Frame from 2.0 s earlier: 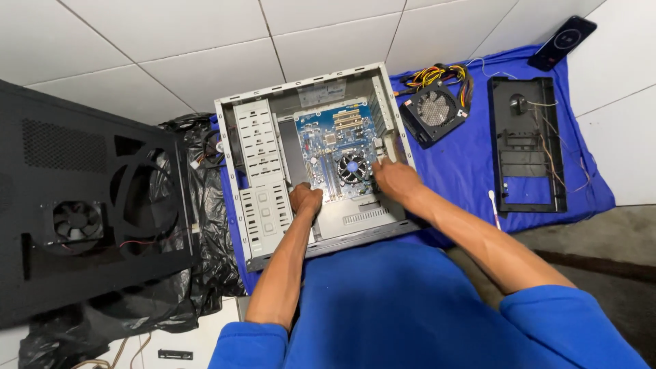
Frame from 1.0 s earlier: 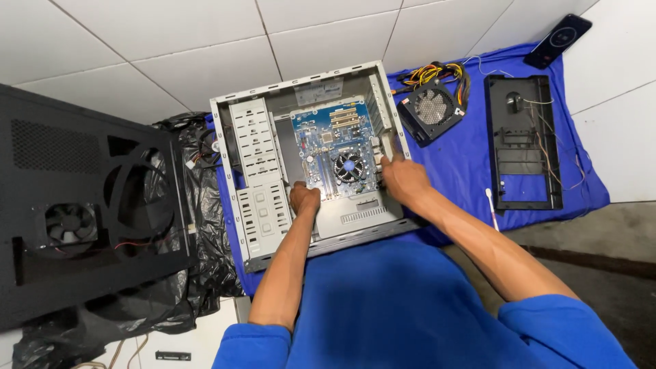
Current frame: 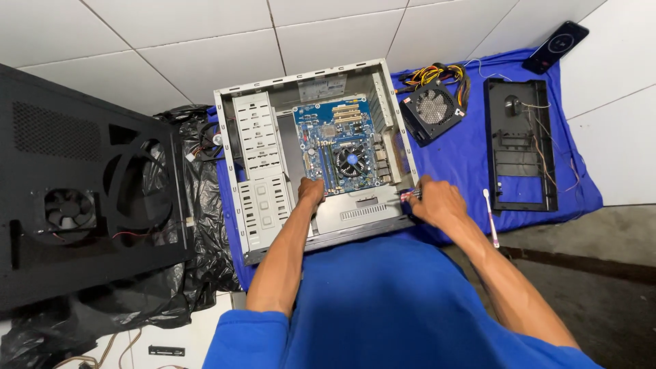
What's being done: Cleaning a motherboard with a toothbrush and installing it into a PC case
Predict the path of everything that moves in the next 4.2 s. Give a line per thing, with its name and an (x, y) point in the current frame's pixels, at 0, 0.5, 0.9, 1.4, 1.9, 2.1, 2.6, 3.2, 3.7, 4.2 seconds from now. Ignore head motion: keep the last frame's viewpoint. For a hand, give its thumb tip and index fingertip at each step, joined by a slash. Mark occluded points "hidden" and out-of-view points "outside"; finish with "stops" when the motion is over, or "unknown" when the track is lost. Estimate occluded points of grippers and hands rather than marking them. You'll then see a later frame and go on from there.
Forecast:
red-handled screwdriver: (407, 195) (394, 200) (389, 187) (386, 183) (387, 183) (387, 183) (388, 183) hidden hidden hidden
left hand: (320, 180)/(313, 183) (334, 185)/(312, 184) (333, 186)/(315, 189) stops
right hand: (411, 200)/(421, 193) (399, 203)/(408, 194) (398, 195)/(403, 180) (400, 190)/(399, 177) (402, 187)/(398, 175) (404, 185)/(398, 177) (405, 183)/(398, 177) (388, 180)/(384, 179) stops

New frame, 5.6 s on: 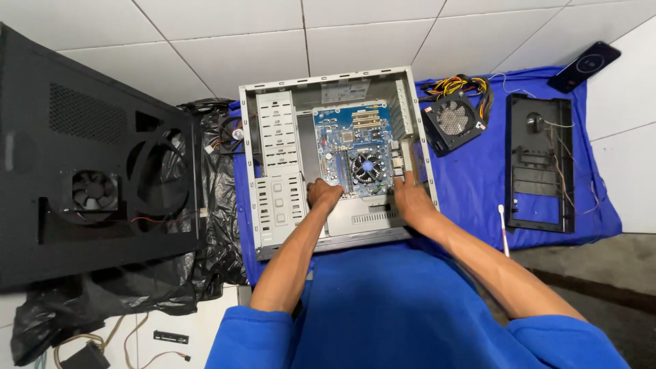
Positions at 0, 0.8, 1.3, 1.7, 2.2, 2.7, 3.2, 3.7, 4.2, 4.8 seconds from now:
red-handled screwdriver: hidden hidden hidden hidden hidden (467, 184) (439, 205) stops
black power supply with cables: (452, 122) (452, 122) (452, 122) (452, 122) (452, 122) (452, 122) (452, 122) (448, 122) (623, 3) outside
left hand: (339, 193)/(325, 186) (339, 194)/(324, 186) (337, 193)/(323, 185) (334, 190)/(323, 185) (334, 191)/(323, 186) (336, 190)/(327, 191) (360, 184)/(340, 172) (383, 207)/(362, 184) (463, 146)/(465, 100) (482, 66)/(480, 37)
right hand: (403, 192)/(399, 186) (402, 191)/(399, 188) (407, 188)/(403, 185) (407, 190)/(402, 184) (410, 195)/(403, 185) (480, 199)/(486, 195) (491, 174)/(507, 157) (451, 137)/(479, 92) outside outside

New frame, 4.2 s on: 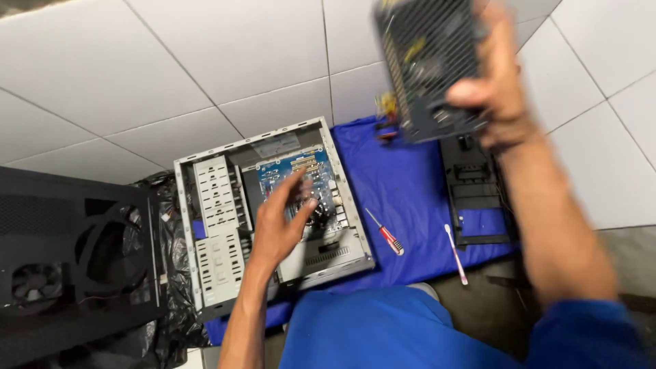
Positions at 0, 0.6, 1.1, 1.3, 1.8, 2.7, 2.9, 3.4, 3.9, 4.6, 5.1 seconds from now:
black power supply with cables: (430, 67) (460, 63) (273, 157) (267, 184) (278, 213) (252, 174) (215, 181) (238, 197) (310, 249) (336, 269) (324, 269)
left hand: (314, 205)/(304, 168) (209, 173)/(191, 158) (20, 304)/outside (74, 294)/(58, 283) (97, 283)/(84, 264) (168, 251)/(169, 220) (175, 255)/(187, 229) (153, 266)/(149, 240) (263, 281)/(264, 271) (288, 285)/(286, 284) (277, 286)/(275, 286)
right hand: (452, 96)/outside (485, 10)/outside (334, 160)/(291, 152) (316, 161)/(284, 168) (274, 273)/(292, 190) (203, 111)/(264, 151) (167, 156)/(204, 165) (223, 229)/(215, 153) (323, 272)/(304, 227) (328, 259)/(333, 253) (312, 257)/(324, 253)

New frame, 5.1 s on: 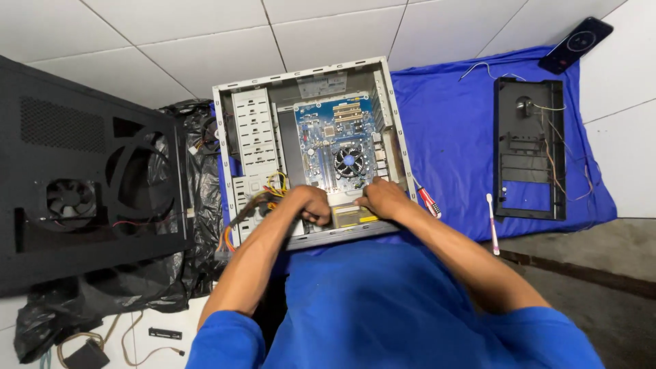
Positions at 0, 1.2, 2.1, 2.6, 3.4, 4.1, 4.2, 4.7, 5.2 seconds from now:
black power supply with cables: (359, 215) (375, 205) (377, 210) (371, 202) (377, 213) (376, 212) (376, 211) (377, 213) (376, 217)
left hand: (316, 225)/(314, 225) (343, 197)/(345, 198) (304, 170)/(302, 166) (267, 174)/(268, 158) (295, 160)/(296, 162) (293, 161)/(298, 160) (292, 162)/(299, 158) (293, 166)/(301, 159) (300, 167)/(302, 161)
right hand: (357, 201)/(367, 199) (286, 187)/(294, 157) (294, 220)/(300, 202) (314, 202)/(299, 193) (311, 216)/(318, 217) (346, 210)/(346, 199) stops

